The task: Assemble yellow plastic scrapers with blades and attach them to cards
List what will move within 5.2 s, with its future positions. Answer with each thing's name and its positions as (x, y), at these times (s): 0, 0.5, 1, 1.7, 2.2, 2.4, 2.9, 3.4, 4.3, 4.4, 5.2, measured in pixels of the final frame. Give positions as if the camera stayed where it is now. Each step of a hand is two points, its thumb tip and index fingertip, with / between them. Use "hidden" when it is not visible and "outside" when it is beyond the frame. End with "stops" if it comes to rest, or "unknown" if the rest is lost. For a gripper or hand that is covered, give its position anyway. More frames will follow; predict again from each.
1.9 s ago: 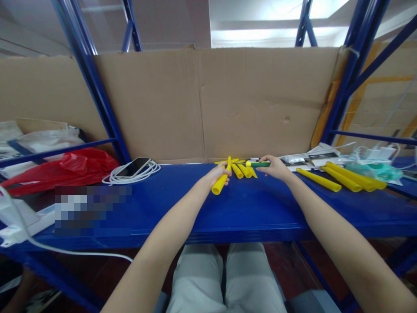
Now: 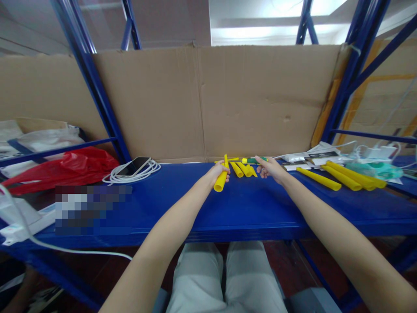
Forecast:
right hand: (254, 156)/(255, 163) (254, 155)/(257, 165) (254, 155)/(257, 163) (255, 157)/(260, 156) (256, 156)/(260, 156) (256, 153)/(259, 158) (259, 151)/(262, 168) (261, 158)/(257, 161) (260, 156)/(257, 162) (261, 156)/(259, 159) (261, 156)/(258, 164)

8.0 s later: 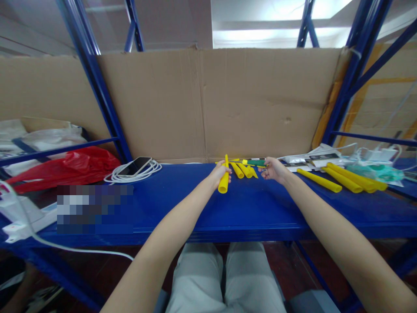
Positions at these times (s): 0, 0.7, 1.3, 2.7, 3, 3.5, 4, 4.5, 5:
green and yellow screwdriver: (252, 163) (250, 161) (251, 162) (255, 160) (253, 165) (250, 175) (248, 179) stops
right hand: (263, 164)/(259, 163) (262, 159)/(259, 163) (263, 156)/(261, 165) (264, 152)/(265, 160) (261, 157)/(266, 162) (254, 166)/(260, 173) (252, 173)/(259, 182) stops

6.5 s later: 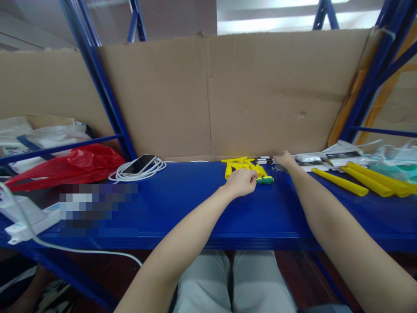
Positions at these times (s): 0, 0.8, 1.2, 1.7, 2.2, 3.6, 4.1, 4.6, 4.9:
yellow plastic scraper: (237, 167) (237, 167) (237, 167) (237, 167) (243, 182) (221, 159) (244, 166) (255, 175) (258, 180)
black and white packaging card: hidden (272, 155) (283, 145) (274, 146) (264, 149) (238, 160) (235, 159) (240, 155) (241, 153)
left hand: (254, 179)/(257, 181) (260, 188)/(263, 190) (260, 188)/(262, 190) (240, 169)/(237, 165) (243, 173)/(237, 169) (224, 155)/(225, 157) (224, 157)/(227, 155) (232, 156)/(235, 156) (235, 155)/(237, 155)
right hand: (273, 157)/(279, 155) (282, 155)/(280, 151) (296, 151)/(296, 147) (287, 149)/(289, 149) (276, 153)/(279, 149) (248, 162)/(250, 162) (246, 160)/(250, 161) (250, 157)/(255, 159) (253, 156)/(257, 157)

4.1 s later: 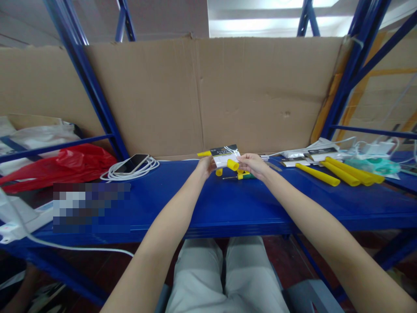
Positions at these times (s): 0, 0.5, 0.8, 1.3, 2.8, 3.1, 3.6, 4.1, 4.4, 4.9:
yellow plastic scraper: (231, 163) (240, 170) (243, 174) (247, 172) (244, 180) (246, 181) (242, 172) (244, 170) (286, 153) (317, 165)
black and white packaging card: (225, 156) (230, 153) (232, 151) (237, 147) (232, 158) (233, 158) (224, 157) (226, 154) (255, 137) (298, 155)
left hand: (215, 155)/(218, 154) (223, 154)/(226, 154) (226, 153)/(227, 153) (228, 151)/(228, 153) (225, 158)/(221, 150) (225, 157)/(225, 154) (219, 157)/(220, 154) (217, 154)/(215, 150) (220, 154)/(217, 152) (224, 159)/(220, 154)
right hand: (236, 158)/(239, 158) (240, 155)/(244, 156) (242, 154)/(245, 155) (245, 152)/(248, 153) (242, 158)/(243, 146) (242, 158)/(242, 146) (231, 161)/(236, 150) (237, 168)/(225, 165) (270, 152)/(257, 149) (315, 165)/(303, 164)

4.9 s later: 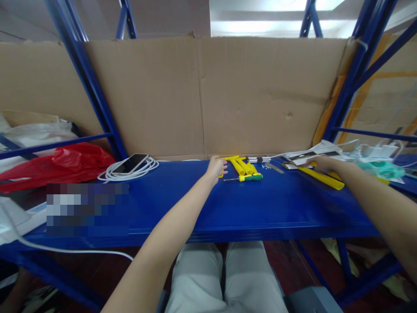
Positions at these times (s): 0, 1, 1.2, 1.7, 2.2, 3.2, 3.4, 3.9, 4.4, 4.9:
green and yellow screwdriver: (249, 177) (249, 177) (249, 177) (249, 177) (249, 177) (256, 179) (269, 178) (280, 178) stops
yellow plastic scraper: (222, 170) (222, 170) (222, 170) (222, 170) (223, 164) (218, 143) (218, 139) (234, 139) (256, 149) (243, 161)
left hand: (225, 160)/(220, 155) (226, 162)/(224, 157) (221, 161)/(222, 157) (226, 171)/(218, 164) (224, 169)/(221, 168) (210, 151)/(216, 148) (213, 151)/(217, 149) (222, 152)/(224, 151) (241, 167)/(241, 161) (237, 172)/(238, 166)
right hand: (317, 168)/(304, 166) (301, 169)/(299, 166) (301, 167)/(300, 164) (294, 165)/(291, 166) (255, 160)/(252, 161) (256, 181)/(252, 179) (268, 178)/(264, 178) (268, 168)/(262, 167) (269, 143)/(265, 136) (245, 162)/(241, 156)

